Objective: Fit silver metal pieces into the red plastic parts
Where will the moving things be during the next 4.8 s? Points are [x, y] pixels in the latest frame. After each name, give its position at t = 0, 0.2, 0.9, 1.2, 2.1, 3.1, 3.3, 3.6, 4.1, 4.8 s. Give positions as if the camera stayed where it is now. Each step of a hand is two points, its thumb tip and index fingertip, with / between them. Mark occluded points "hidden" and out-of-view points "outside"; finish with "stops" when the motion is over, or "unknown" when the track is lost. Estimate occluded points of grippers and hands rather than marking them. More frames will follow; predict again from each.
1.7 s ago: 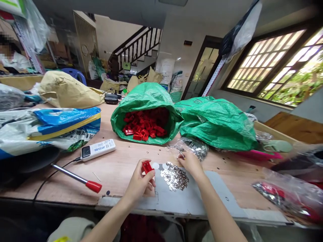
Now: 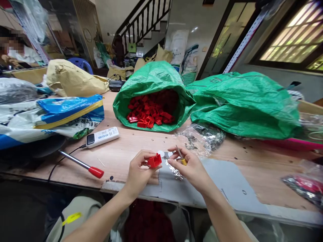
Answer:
red plastic part: [154, 161] [158, 165] [158, 166] [161, 170] [159, 172] [157, 168] [157, 168] [157, 170] [160, 177] [161, 179]
small yellow-handled metal tool: [182, 157] [177, 160] [175, 162] [172, 159] [173, 161] [177, 159] [174, 161] [172, 163] [178, 166] [172, 181]
left hand: [161, 164]/[157, 158] [162, 168]/[163, 163] [162, 170]/[160, 162] [163, 171]/[163, 164] [161, 178]/[161, 170] [162, 174]/[158, 166] [162, 173]/[158, 166] [161, 173]/[159, 167] [163, 183]/[163, 173] [163, 184]/[166, 175]
right hand: [169, 158]/[169, 151] [164, 162]/[164, 155] [162, 163]/[167, 169] [167, 159]/[166, 168] [170, 160]/[168, 162] [171, 162]/[170, 166] [166, 162]/[166, 167] [163, 163]/[164, 169] [175, 167]/[172, 170] [174, 179]/[171, 185]

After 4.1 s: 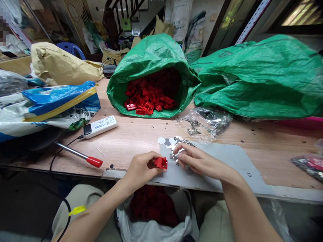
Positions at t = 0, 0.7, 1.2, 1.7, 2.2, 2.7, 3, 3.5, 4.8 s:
red plastic part: [161, 163] [162, 165] [162, 165] [162, 166] [163, 165] [158, 156] [155, 155] [153, 150] [150, 148]
small yellow-handled metal tool: [180, 152] [174, 167] [174, 167] [173, 167] hidden hidden hidden hidden hidden
left hand: [165, 169]/[164, 160] [164, 170]/[167, 162] [164, 171]/[165, 161] [164, 171]/[165, 162] [165, 171]/[165, 161] [166, 164]/[161, 155] [164, 162]/[158, 153] [161, 155]/[156, 149] [156, 149]/[151, 145]
right hand: [176, 153]/[174, 157] [175, 165]/[173, 171] [175, 167]/[175, 171] [174, 166]/[174, 172] [173, 166]/[173, 171] [168, 164]/[171, 167] [168, 165]/[173, 170] [172, 168]/[174, 172] [169, 166]/[168, 160]

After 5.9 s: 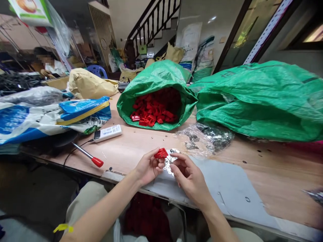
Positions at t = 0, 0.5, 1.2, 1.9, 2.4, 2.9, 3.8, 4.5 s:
red plastic part: [161, 154] [159, 157] [164, 165] [166, 165] [166, 163] [165, 160] hidden hidden
small yellow-handled metal tool: hidden hidden [182, 178] [184, 180] hidden hidden hidden [159, 167]
left hand: [160, 147]/[163, 156] [157, 150]/[158, 159] [164, 155]/[160, 165] [167, 155]/[164, 165] [166, 154]/[163, 165] [165, 151]/[160, 161] unknown
right hand: [172, 164]/[169, 155] [168, 168]/[164, 154] [175, 174]/[166, 163] [178, 175]/[167, 164] [178, 172]/[166, 161] [178, 163]/[175, 156] [147, 128]/[150, 127] [149, 162]/[152, 162]

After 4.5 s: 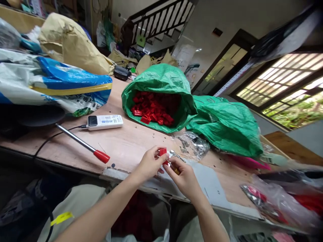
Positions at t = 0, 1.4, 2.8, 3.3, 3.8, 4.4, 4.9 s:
red plastic part: [163, 154] [168, 157] [169, 157] [167, 162] [165, 159] [153, 151] [153, 151]
small yellow-handled metal tool: [175, 169] [185, 156] [181, 155] [179, 160] [177, 158] hidden hidden
left hand: [167, 151]/[165, 148] [172, 163]/[169, 157] [171, 164]/[170, 158] [170, 168]/[171, 161] [168, 165]/[161, 156] [159, 154]/[153, 150] [160, 153]/[153, 150]
right hand: [165, 164]/[164, 163] [175, 152]/[174, 150] [177, 154]/[173, 157] [172, 157]/[168, 163] [170, 157]/[166, 163] [152, 131]/[155, 132] [154, 134]/[157, 133]

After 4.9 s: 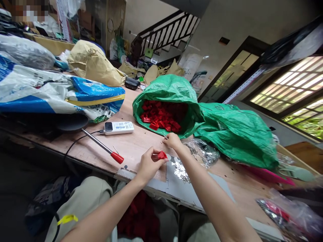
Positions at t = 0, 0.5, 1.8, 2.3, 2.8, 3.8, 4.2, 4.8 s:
red plastic part: [161, 156] [162, 157] [161, 155] [164, 155] [167, 162] [175, 183] stops
small yellow-handled metal tool: hidden hidden hidden [175, 152] [176, 158] [190, 187] [190, 195] [187, 193]
left hand: [168, 159]/[162, 156] [168, 159]/[161, 156] [168, 158]/[161, 155] [168, 160]/[164, 153] [171, 166]/[169, 160] [179, 188]/[180, 181] [176, 188]/[179, 183] [176, 190]/[176, 181]
right hand: [162, 141]/[165, 140] [163, 141]/[166, 140] [162, 143]/[165, 146] [170, 154]/[171, 158] [169, 159]/[172, 163] [179, 181]/[181, 189] [187, 194]/[183, 194] [185, 190]/[180, 189]

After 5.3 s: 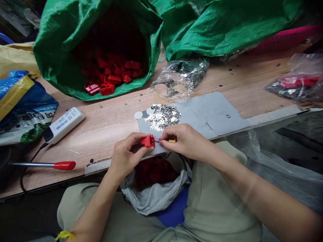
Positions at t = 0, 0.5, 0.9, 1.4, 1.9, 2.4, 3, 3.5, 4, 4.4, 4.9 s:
red plastic part: [148, 141] [148, 142] [148, 142] [147, 142] [131, 143] [131, 152] [161, 173] hidden hidden hidden hidden
red plastic part: hidden hidden hidden hidden hidden hidden hidden hidden [131, 140] [134, 143] [137, 143]
small yellow-handled metal tool: [168, 141] [167, 141] [166, 142] [163, 141] [151, 154] [154, 125] [156, 100] [121, 74] [157, 80] [190, 86] [171, 85]
left hand: [151, 147]/[149, 138] [150, 147]/[149, 138] [150, 147]/[149, 138] [151, 147]/[148, 138] [120, 135]/[136, 144] [121, 141]/[133, 152] [162, 177]/[160, 167] [142, 158]/[150, 143] [135, 145]/[138, 136] [138, 147]/[138, 138] [138, 147]/[141, 139]
right hand: [162, 141]/[162, 145] [162, 141]/[161, 145] [162, 142]/[163, 147] [158, 141]/[161, 143] [151, 155]/[141, 137] [144, 161]/[128, 146] [153, 109]/[157, 98] [109, 75]/[118, 82] unknown

